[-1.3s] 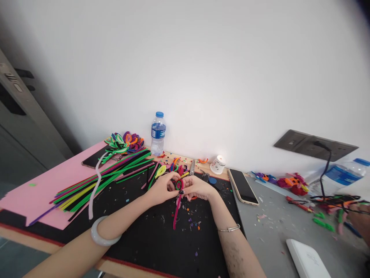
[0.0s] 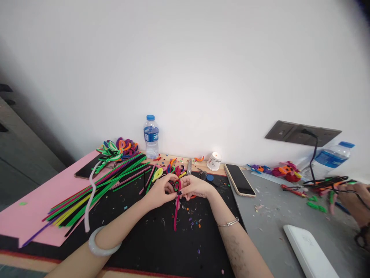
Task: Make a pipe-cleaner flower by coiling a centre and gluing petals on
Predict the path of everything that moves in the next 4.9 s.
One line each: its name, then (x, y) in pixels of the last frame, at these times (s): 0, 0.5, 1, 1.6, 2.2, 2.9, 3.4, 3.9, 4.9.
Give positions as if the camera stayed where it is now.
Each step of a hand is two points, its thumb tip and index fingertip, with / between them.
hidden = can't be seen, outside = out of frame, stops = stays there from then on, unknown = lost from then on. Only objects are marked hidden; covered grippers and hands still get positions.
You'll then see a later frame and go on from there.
pale pink hot glue gun: hidden hidden hidden (280, 206) (280, 206) (280, 206) (270, 206) (243, 198) (197, 185)
left hand: (176, 193)/(178, 181) (176, 193)/(178, 181) (175, 193)/(178, 182) (175, 192)/(178, 182) (176, 192)/(178, 182) (179, 193)/(178, 182) (179, 191)/(177, 181) (177, 187)/(175, 178) (177, 183)/(176, 178)
right hand: (180, 194)/(181, 191) (180, 193)/(181, 191) (180, 193)/(182, 191) (180, 194)/(181, 191) (179, 194)/(181, 191) (282, 184)/(278, 183) (288, 213)/(282, 205) unknown

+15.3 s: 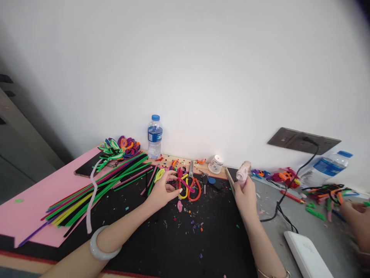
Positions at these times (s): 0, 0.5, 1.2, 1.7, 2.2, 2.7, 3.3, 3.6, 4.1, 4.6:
pale pink hot glue gun: (243, 173) (266, 191) (264, 196) stops
left hand: (180, 189)/(176, 174) (180, 190)/(177, 175) (181, 192)/(179, 176) (181, 194)/(183, 181) (180, 193)/(183, 184) (180, 193)/(183, 182) (180, 192)/(181, 179) stops
right hand: (238, 182)/(238, 175) (267, 198)/(270, 197) (234, 185)/(232, 175) (191, 194)/(183, 185) (192, 197)/(183, 190) (192, 197)/(184, 193) (190, 197)/(183, 193) (190, 198)/(183, 195) stops

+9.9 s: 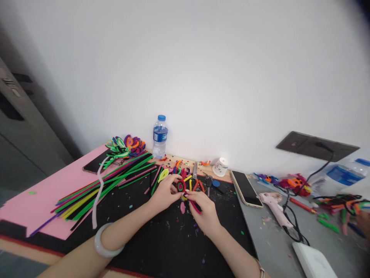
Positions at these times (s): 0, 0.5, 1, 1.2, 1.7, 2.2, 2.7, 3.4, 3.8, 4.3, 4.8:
left hand: (182, 193)/(183, 180) (181, 193)/(182, 179) (180, 194)/(182, 179) (179, 194)/(183, 180) (179, 194)/(183, 179) (180, 193)/(183, 179) (180, 194)/(182, 180) (182, 194)/(182, 181) (182, 195)/(184, 183) (183, 196)/(186, 185) (183, 196)/(187, 188)
right hand: (192, 202)/(185, 198) (192, 202)/(185, 199) (192, 203)/(185, 199) (192, 202)/(185, 199) (192, 202)/(186, 199) (193, 202)/(186, 199) (193, 202)/(186, 199) (196, 198)/(189, 194) (198, 199)/(191, 193) (198, 198)/(192, 192) (195, 201)/(189, 197)

